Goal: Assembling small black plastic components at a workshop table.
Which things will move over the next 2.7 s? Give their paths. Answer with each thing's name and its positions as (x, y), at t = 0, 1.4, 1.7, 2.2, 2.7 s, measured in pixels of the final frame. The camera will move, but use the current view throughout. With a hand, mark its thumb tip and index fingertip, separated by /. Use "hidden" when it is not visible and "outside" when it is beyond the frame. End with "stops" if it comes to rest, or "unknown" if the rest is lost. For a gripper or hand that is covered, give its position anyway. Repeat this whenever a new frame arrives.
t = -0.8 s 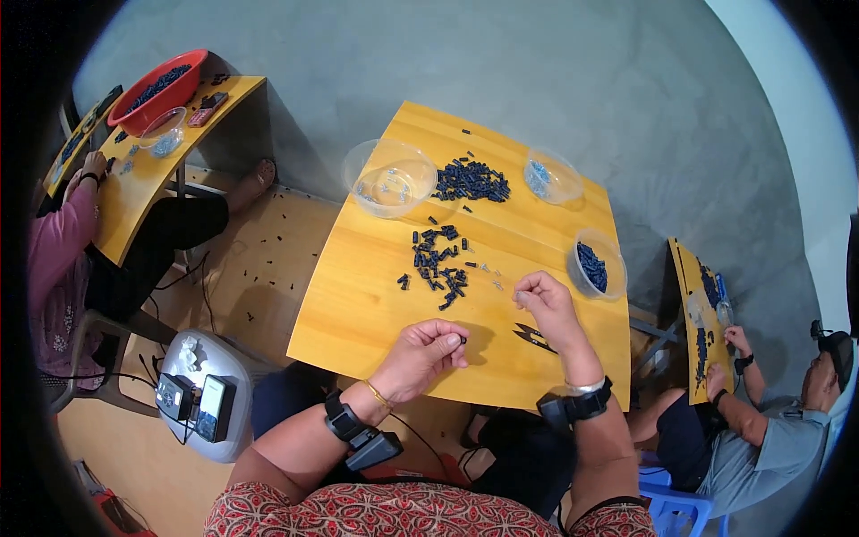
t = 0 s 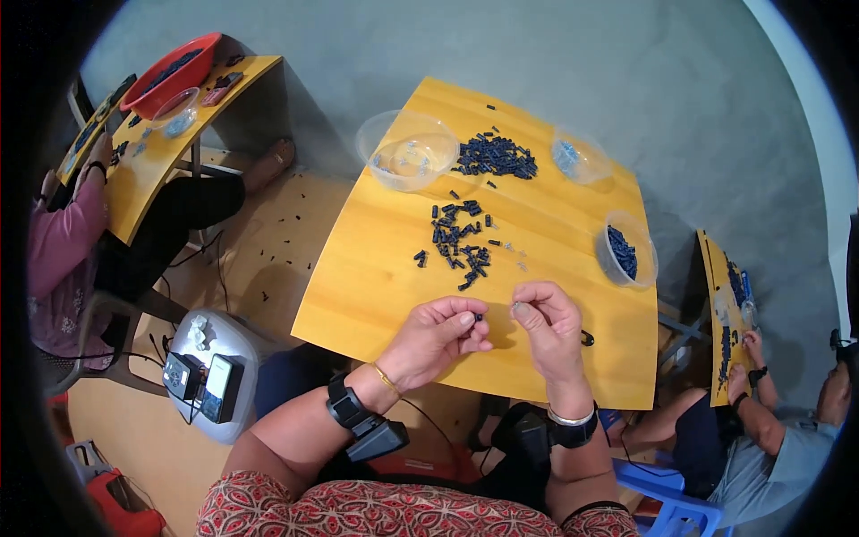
small black plastic component: (478, 317) (488, 324) (489, 325) (483, 320) (462, 304)
tiny translucent plastic insert: (519, 310) (496, 325) (497, 327) hidden hidden
left hand: (466, 315)/(481, 310) (476, 327)/(482, 322) (479, 327)/(484, 324) (476, 324)/(480, 322) (452, 309)/(462, 307)
right hand: (516, 309)/(517, 299) (498, 324)/(500, 322) (498, 335)/(498, 328) (494, 333)/(491, 320) (479, 297)/(478, 283)

